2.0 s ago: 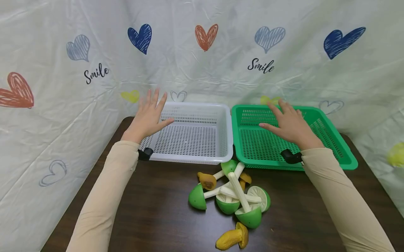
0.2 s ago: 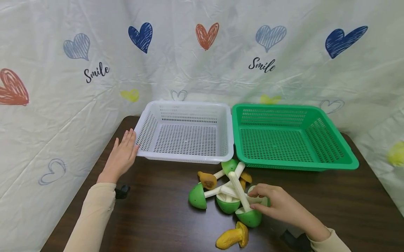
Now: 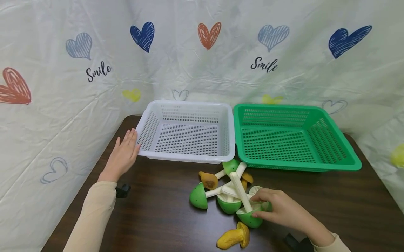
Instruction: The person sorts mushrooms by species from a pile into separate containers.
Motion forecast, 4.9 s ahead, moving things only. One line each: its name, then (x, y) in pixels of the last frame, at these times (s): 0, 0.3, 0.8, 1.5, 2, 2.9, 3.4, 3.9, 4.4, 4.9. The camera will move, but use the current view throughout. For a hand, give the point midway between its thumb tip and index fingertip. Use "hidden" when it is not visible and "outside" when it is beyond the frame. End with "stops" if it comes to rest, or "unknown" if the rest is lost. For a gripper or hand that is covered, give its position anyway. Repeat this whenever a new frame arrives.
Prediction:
green-capped mushroom with white stem: (248, 209) (248, 209) (248, 207) (248, 195) (237, 178) (228, 162) (223, 151) (216, 142) (209, 140) (207, 143)
right hand: (257, 211) (260, 221) (262, 217) (261, 205) (251, 185) (241, 168) (235, 157) (227, 147) (218, 145) (214, 148)

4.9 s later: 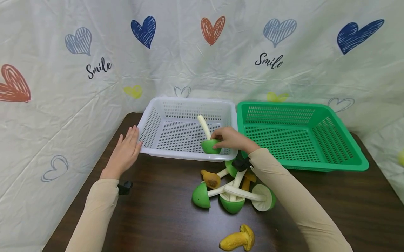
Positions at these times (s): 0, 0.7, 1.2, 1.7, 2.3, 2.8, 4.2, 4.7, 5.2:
right hand: (217, 146) (218, 143) (220, 143) (230, 149) (248, 159) (263, 173) (274, 203) (274, 207) (273, 213)

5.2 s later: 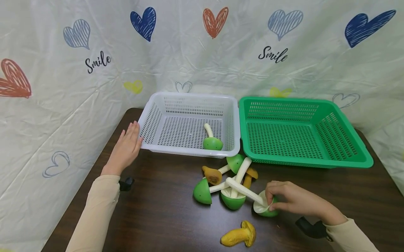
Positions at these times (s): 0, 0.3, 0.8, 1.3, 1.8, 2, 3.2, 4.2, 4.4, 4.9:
green-capped mushroom with white stem: (261, 201) (262, 207) (262, 208) (264, 207) (265, 205) (264, 202) (244, 174) (225, 143) (222, 140) (217, 138)
right hand: (275, 210) (276, 211) (277, 211) (278, 208) (279, 206) (278, 204) (258, 176) (234, 142) (230, 139) (223, 136)

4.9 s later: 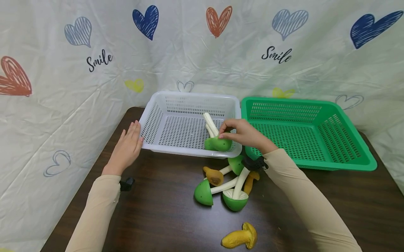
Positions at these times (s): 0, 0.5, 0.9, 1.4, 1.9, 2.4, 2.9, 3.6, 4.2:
green-capped mushroom with white stem: (219, 139) (218, 139) (221, 137) (209, 133) (197, 137) (200, 138) (194, 139) stops
right hand: (225, 137) (222, 140) (225, 140) (214, 136) (202, 138) (203, 138) (208, 136) (228, 140) (244, 163)

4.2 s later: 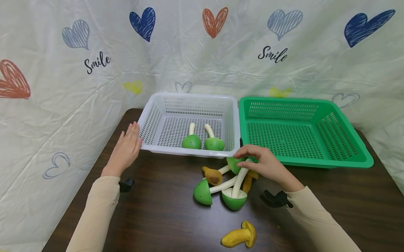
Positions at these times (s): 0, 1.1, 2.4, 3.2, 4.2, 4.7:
right hand: (242, 162) (247, 191) (240, 205) stops

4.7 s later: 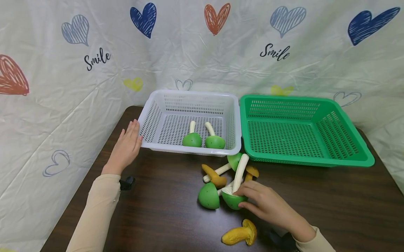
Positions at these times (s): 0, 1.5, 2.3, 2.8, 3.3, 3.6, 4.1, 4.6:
green-capped mushroom with white stem: (235, 193) (225, 197) (217, 180) (208, 164) (196, 149) (192, 139) (179, 134) (176, 132)
right hand: (242, 203) (235, 208) (229, 191) (218, 172) (204, 157) (200, 146) (187, 137) (182, 134)

